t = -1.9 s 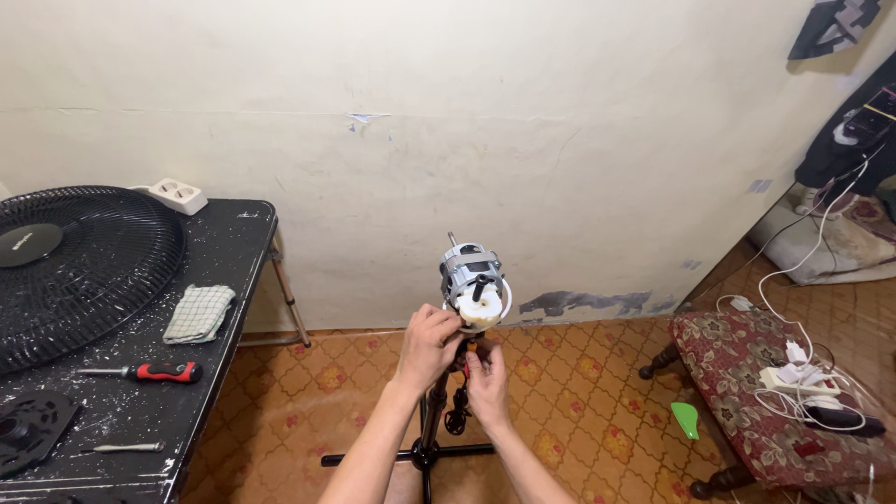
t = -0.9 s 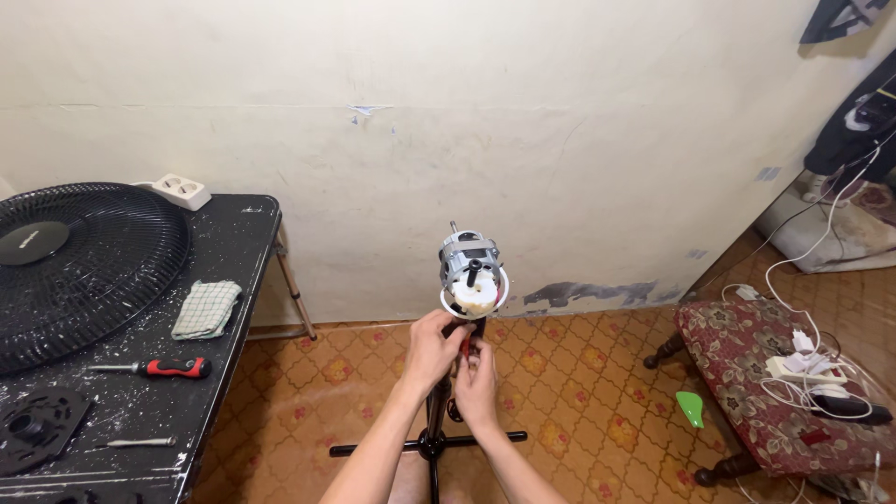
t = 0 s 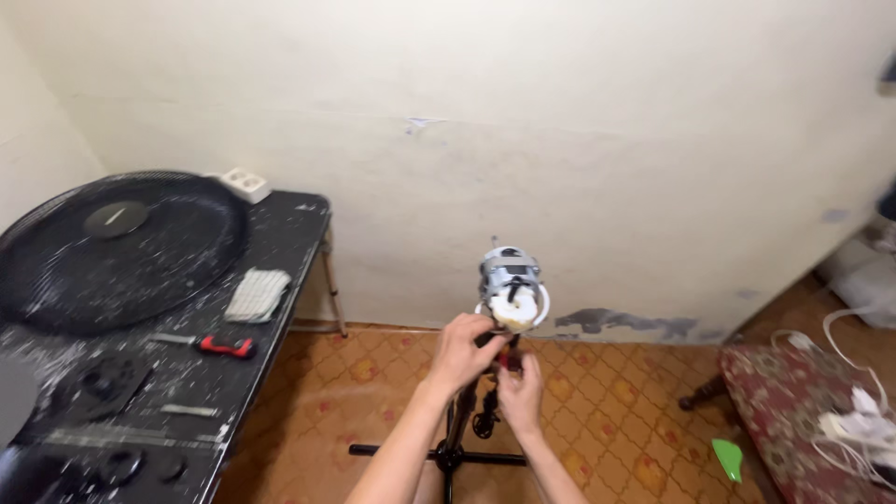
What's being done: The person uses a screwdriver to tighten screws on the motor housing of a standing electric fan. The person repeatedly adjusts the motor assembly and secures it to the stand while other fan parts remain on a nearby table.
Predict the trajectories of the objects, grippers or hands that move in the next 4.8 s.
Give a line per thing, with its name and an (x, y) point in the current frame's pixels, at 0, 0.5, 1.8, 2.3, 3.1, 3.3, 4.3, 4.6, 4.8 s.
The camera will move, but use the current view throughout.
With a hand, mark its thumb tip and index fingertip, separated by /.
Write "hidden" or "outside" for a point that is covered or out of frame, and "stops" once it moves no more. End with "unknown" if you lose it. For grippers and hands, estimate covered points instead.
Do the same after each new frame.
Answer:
standing fan with exposed motor and black stand: (510, 295) (487, 292) (522, 301) (522, 301) (522, 301) (523, 305) (519, 276) (516, 272) (528, 277)
small red and orange screwdriver: (505, 358) (491, 355) (310, 373) (296, 372) (536, 347) (582, 344) hidden hidden hidden
left hand: (506, 335)/(497, 325) (480, 343)/(472, 320) (106, 443)/(62, 423) (174, 402)/(170, 381) (472, 349)/(457, 316) (540, 367)/(513, 273) (544, 297)/(517, 233) (543, 296)/(517, 230) (539, 305)/(536, 238)
right hand: (502, 365)/(508, 356) (480, 361)/(485, 347) (302, 387)/(299, 382) (287, 388)/(284, 381) (518, 356)/(522, 354) (555, 351)/(574, 320) (509, 330)/(507, 308) (512, 326)/(510, 305) (535, 331)/(527, 308)

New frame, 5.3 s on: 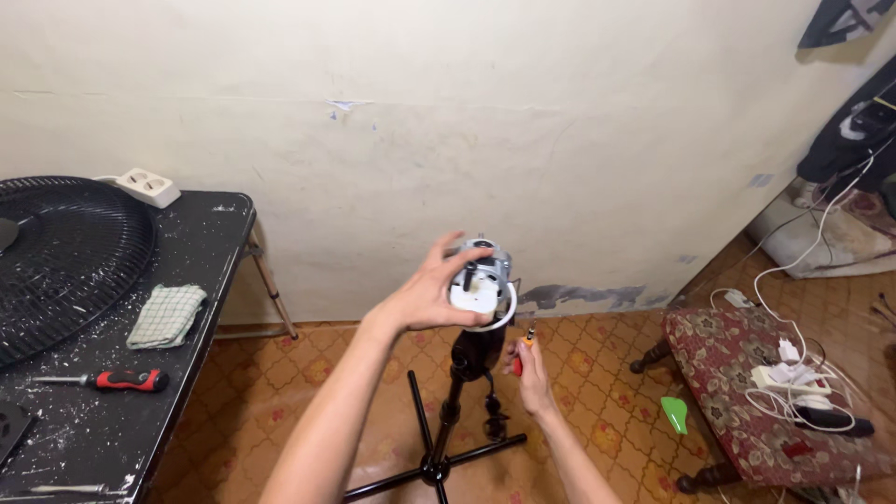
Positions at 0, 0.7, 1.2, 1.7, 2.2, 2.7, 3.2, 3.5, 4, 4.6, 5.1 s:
standing fan with exposed motor and black stand: (479, 287) (442, 304) (458, 290) (423, 272) (420, 287) (420, 287) (413, 275) (417, 258) (416, 259) (426, 258) (426, 258)
small red and orange screwdriver: (522, 351) (480, 349) (481, 349) (471, 339) (437, 348) (408, 364) (387, 318) hidden hidden hidden (408, 320)
left hand: (480, 325)/(488, 250) (447, 340)/(438, 263) (448, 322)/(452, 250) (410, 289)/(383, 236) (385, 324)/(349, 312) (409, 383)/(405, 342) (386, 323)/(389, 308) (403, 293)/(407, 283) (403, 292)/(410, 282) (401, 290)/(408, 283) (407, 286)/(414, 277)
right hand: (522, 345)/(513, 343) (444, 360)/(450, 339) (444, 346)/(464, 327) (467, 339)/(465, 336) (428, 354)/(434, 344) (423, 367)/(430, 352) (407, 287)/(397, 260) (416, 272)/(403, 250) (414, 273)/(400, 251) (462, 293)/(457, 284) (403, 340)/(405, 326)

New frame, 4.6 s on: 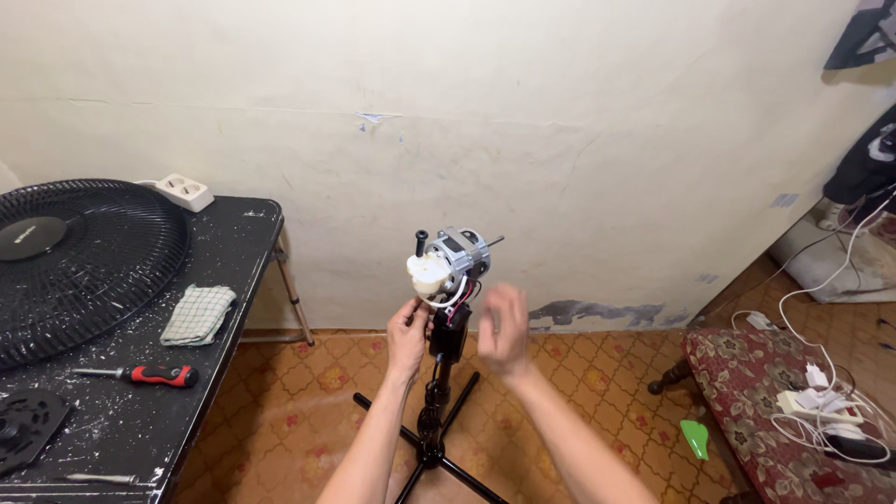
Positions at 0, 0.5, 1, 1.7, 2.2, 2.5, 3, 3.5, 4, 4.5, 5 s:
left hand: (427, 304)/(433, 297) (433, 299)/(439, 290) (433, 329)/(434, 319) (438, 328)/(430, 328) (431, 326)/(429, 319) (434, 329)/(430, 321) (426, 329)/(432, 323) (427, 330)/(431, 325) (424, 327)/(433, 329) (420, 325)/(431, 329) (424, 329)/(426, 320)
right hand: (488, 308)/(484, 299) (426, 353)/(428, 340) (429, 352)/(440, 356) (447, 334)/(481, 298) (453, 341)/(483, 300) (490, 272)/(495, 252) (437, 252)/(438, 239) (437, 254)/(439, 243) (434, 256)/(437, 244) (434, 255)/(435, 244) (452, 269)/(451, 242)

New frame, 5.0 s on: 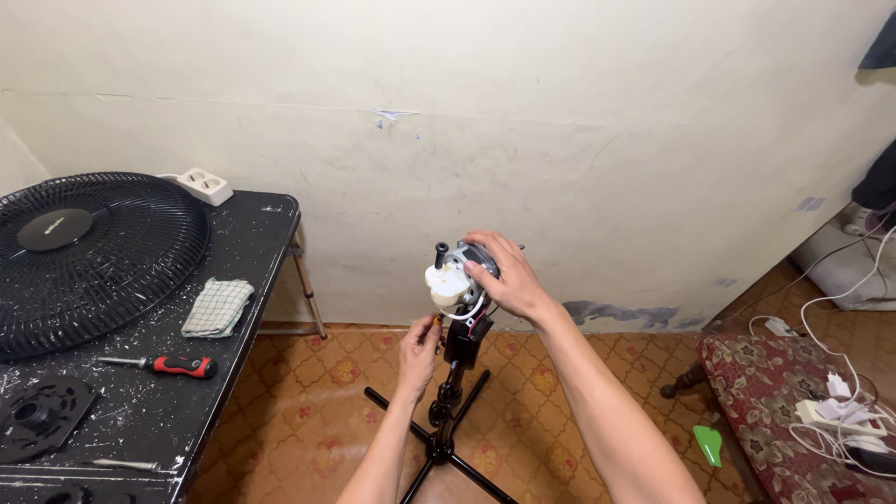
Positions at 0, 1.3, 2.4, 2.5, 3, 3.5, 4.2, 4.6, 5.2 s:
standing fan with exposed motor and black stand: (462, 283) (478, 298) stops
small red and orange screwdriver: (434, 323) (446, 342) (457, 345) (459, 346) (455, 349) (456, 365) (428, 368) (398, 355) (319, 372)
left hand: (438, 327)/(440, 318) (447, 325)/(453, 323) (456, 306)/(456, 303) (456, 306)/(456, 302) (452, 315)/(451, 313) (438, 322)/(442, 318) (405, 344)/(407, 331) (374, 358)/(375, 341) (271, 389)/(268, 376)
right hand: (469, 268)/(467, 241) (447, 358)/(443, 350) (450, 359)/(457, 344) (451, 360)/(459, 346) (449, 358)/(459, 346) (449, 371)/(455, 358) (414, 365)/(419, 351) (382, 351)/(385, 346) (297, 376)/(300, 372)

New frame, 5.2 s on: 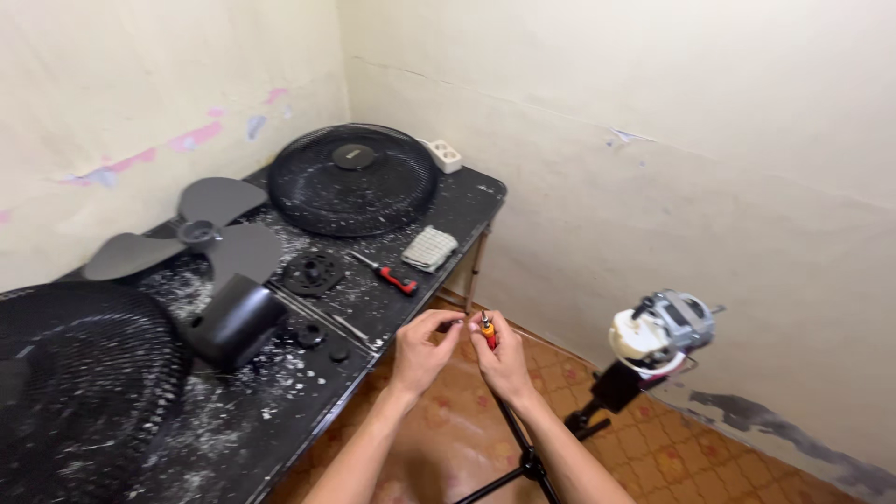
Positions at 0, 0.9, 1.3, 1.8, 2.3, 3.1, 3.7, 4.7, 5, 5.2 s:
small red and orange screwdriver: (489, 332) (408, 318) (409, 314) (408, 316) (408, 317) (496, 329) (612, 380) (670, 393) (682, 393) (678, 403)
left hand: (457, 324)/(458, 313) (303, 373)/(302, 366) (310, 375)/(310, 368) (308, 377)/(310, 369) (309, 377)/(310, 369) (290, 369)/(293, 358) (346, 327)/(344, 324) (640, 395)/(633, 343) (650, 393)/(636, 348) (655, 411)/(646, 349)
right hand: (473, 326)/(475, 325) (396, 317)/(395, 318) (396, 312)/(397, 314) (395, 315)/(396, 315) (396, 316)/(394, 316) (482, 325)/(473, 327) (594, 372)/(591, 385) (622, 388)/(654, 392) (642, 390)/(652, 367) (643, 395)/(646, 377)

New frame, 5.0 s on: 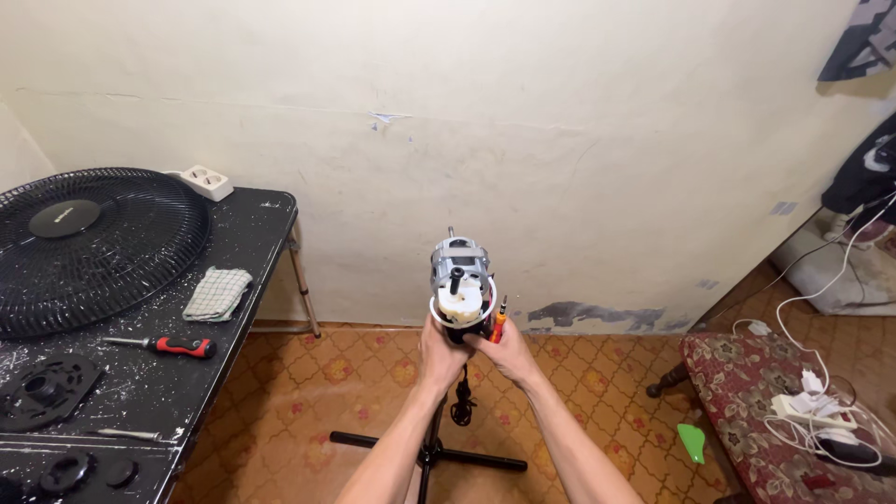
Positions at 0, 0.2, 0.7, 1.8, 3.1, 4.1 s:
small red and orange screwdriver: (498, 323) (501, 332) (507, 352) (515, 340) (525, 318) (545, 293)
left hand: (474, 338)/(451, 303) (481, 352)/(458, 301) (485, 322)/(488, 259) (479, 314)/(462, 240) (468, 317)/(448, 250) (480, 327)/(461, 250)
right hand: (468, 338)/(470, 312) (473, 340)/(471, 322) (483, 344)/(492, 350) (493, 336)/(488, 339) (512, 333)/(488, 316) (527, 286)/(518, 283)

